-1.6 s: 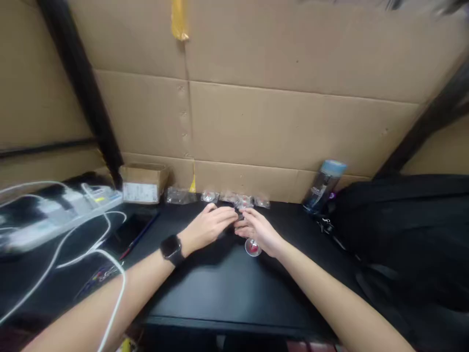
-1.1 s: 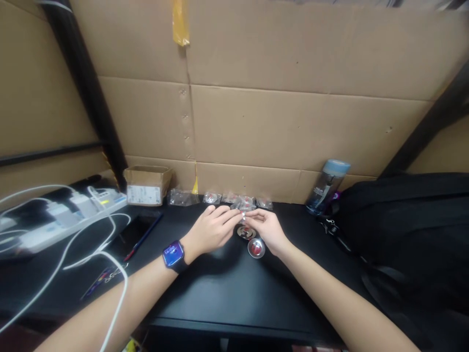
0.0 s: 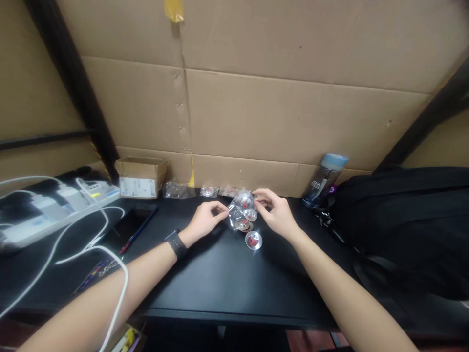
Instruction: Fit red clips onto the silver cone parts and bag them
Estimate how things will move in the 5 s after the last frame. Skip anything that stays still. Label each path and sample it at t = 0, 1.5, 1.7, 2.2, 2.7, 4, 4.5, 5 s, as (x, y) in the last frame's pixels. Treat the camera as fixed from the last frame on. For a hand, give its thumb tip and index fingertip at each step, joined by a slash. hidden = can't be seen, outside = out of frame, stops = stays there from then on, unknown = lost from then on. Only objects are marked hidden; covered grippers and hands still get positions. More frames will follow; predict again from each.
small clear plastic bag: (241, 208) (239, 196) (218, 184) (179, 176) (173, 185) stops
small clear plastic bag: (209, 192) (209, 192) (209, 192) (209, 192) (209, 192) (209, 192) (209, 192) (208, 210)
left hand: (229, 213)/(228, 213) (224, 205)/(226, 205) (205, 193)/(203, 185) (180, 189)/(178, 187) (191, 193)/(181, 176) (213, 207)/(213, 199) (216, 206)/(216, 198) (209, 207)/(208, 203)

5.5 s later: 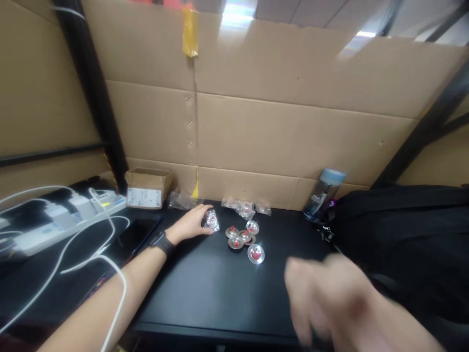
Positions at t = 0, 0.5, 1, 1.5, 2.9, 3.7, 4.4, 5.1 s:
small clear plastic bag: (211, 221) (213, 221) (209, 222) (214, 230) (210, 230) (213, 236) (214, 238) (222, 230)
left hand: (212, 230)/(214, 206) (212, 220)/(210, 199) (214, 212)/(210, 200) (221, 221)/(221, 207) (206, 219)/(206, 211) (211, 230)/(203, 232) (207, 227)/(204, 230) (222, 215)/(219, 210)

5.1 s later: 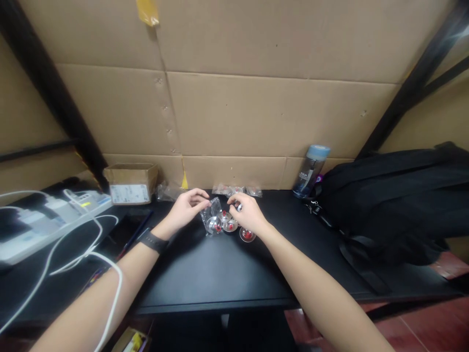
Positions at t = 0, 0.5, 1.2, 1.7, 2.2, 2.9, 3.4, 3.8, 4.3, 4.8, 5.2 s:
small clear plastic bag: (212, 216) (211, 213) (177, 185) (176, 190) (172, 190) (172, 190) (172, 190) (172, 190) hidden hidden hidden
small clear plastic bag: hidden hidden hidden hidden hidden hidden hidden hidden (227, 189) (217, 198) (221, 208)
silver cone with red clip: hidden hidden (214, 226) (214, 227) (214, 226) (217, 220) (228, 227) stops
left hand: (211, 202)/(208, 198) (210, 200)/(204, 193) (161, 180)/(167, 176) (170, 192)/(169, 181) (199, 234)/(211, 225) (209, 225)/(211, 224) (212, 222)/(216, 218) (213, 222)/(216, 222) (211, 218)/(216, 217) (216, 203)/(219, 198) (220, 205)/(223, 202)
right hand: (232, 208)/(228, 207) (227, 213)/(224, 199) (224, 222)/(219, 224) (222, 228)/(216, 223) (217, 236)/(207, 226) (219, 215)/(217, 214) (228, 223)/(221, 222) (231, 203)/(226, 199) (228, 196)/(225, 186) (217, 206)/(222, 197) (228, 216)/(224, 209)

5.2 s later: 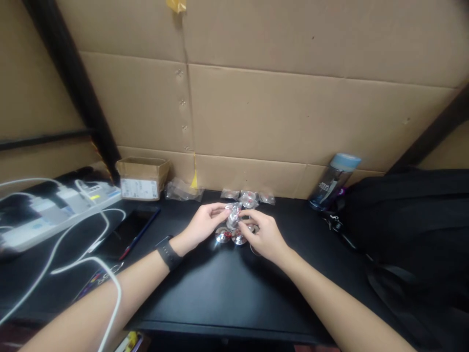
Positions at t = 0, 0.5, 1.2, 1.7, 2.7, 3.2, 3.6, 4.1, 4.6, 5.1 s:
small clear plastic bag: (234, 214) (234, 214) (235, 215) (237, 215) (240, 203) (239, 211) (237, 212) (189, 183) (188, 187) (185, 189)
silver cone with red clip: hidden hidden hidden hidden hidden hidden hidden (248, 205) (245, 209) (238, 216)
left hand: (233, 211)/(235, 207) (232, 209)/(228, 207) (240, 227)/(233, 215) (236, 225)/(234, 208) (229, 211)/(230, 199) (234, 217)/(233, 207) (234, 217)/(235, 211) (180, 181)/(181, 180) (189, 186)/(189, 178) (236, 222)/(238, 218)
right hand: (240, 224)/(237, 216) (236, 228)/(237, 213) (241, 224)/(240, 227) (251, 209)/(253, 213) (257, 211)/(248, 210) (244, 218)/(242, 216) (245, 215)/(244, 215) (255, 207)/(254, 207) (253, 209)/(252, 211) (244, 216)/(243, 219)

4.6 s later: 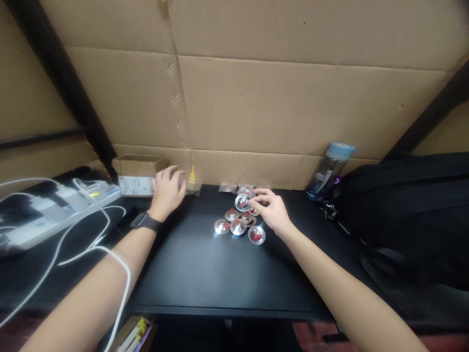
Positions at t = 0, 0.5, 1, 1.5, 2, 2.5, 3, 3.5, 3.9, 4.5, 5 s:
clear bag of silver cones: (228, 188) (228, 188) (228, 188) (228, 188) (224, 187) (219, 189) (235, 205) (224, 193) (217, 186) (223, 197) (227, 200)
silver cone with red clip: (243, 202) (235, 209) (230, 214) (230, 216) (230, 216) (230, 216) (230, 216) (230, 216) (230, 216) hidden hidden
left hand: (186, 182)/(186, 174) (234, 215)/(235, 211) (222, 210)/(228, 210) (215, 221)/(227, 219) (210, 207)/(220, 209) (216, 195)/(214, 190) (232, 211)/(234, 207) (221, 198)/(220, 195) (213, 190)/(213, 188) (222, 196)/(224, 194) (226, 201)/(228, 198)
right hand: (249, 202)/(248, 204) (241, 208)/(240, 211) (248, 214)/(247, 223) (249, 213)/(245, 211) (231, 191)/(227, 190) (226, 189)/(227, 187) (244, 210)/(242, 204) (244, 202)/(237, 198) (225, 190)/(219, 189) (228, 211)/(226, 203) (236, 207)/(235, 205)

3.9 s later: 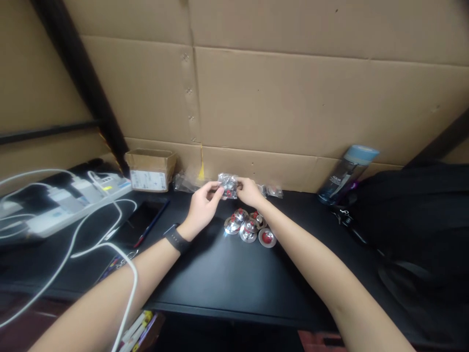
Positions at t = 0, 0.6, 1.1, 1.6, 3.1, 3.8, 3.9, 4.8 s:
clear bag of silver cones: (229, 186) (237, 198) (241, 202) (244, 209) (247, 218) (256, 213) (255, 211) (257, 204)
left hand: (224, 189)/(224, 187) (234, 196)/(236, 194) (238, 202)/(239, 198) (245, 216)/(245, 191) (242, 209)/(242, 211) (241, 211)/(240, 214) (239, 208)/(237, 211) (239, 203)/(236, 202)
right hand: (235, 189)/(229, 187) (240, 212)/(238, 204) (248, 209)/(247, 206) (256, 205)/(255, 199) (245, 216)/(245, 215) (263, 197)/(264, 206) (265, 196)/(265, 204) (270, 195)/(270, 201)

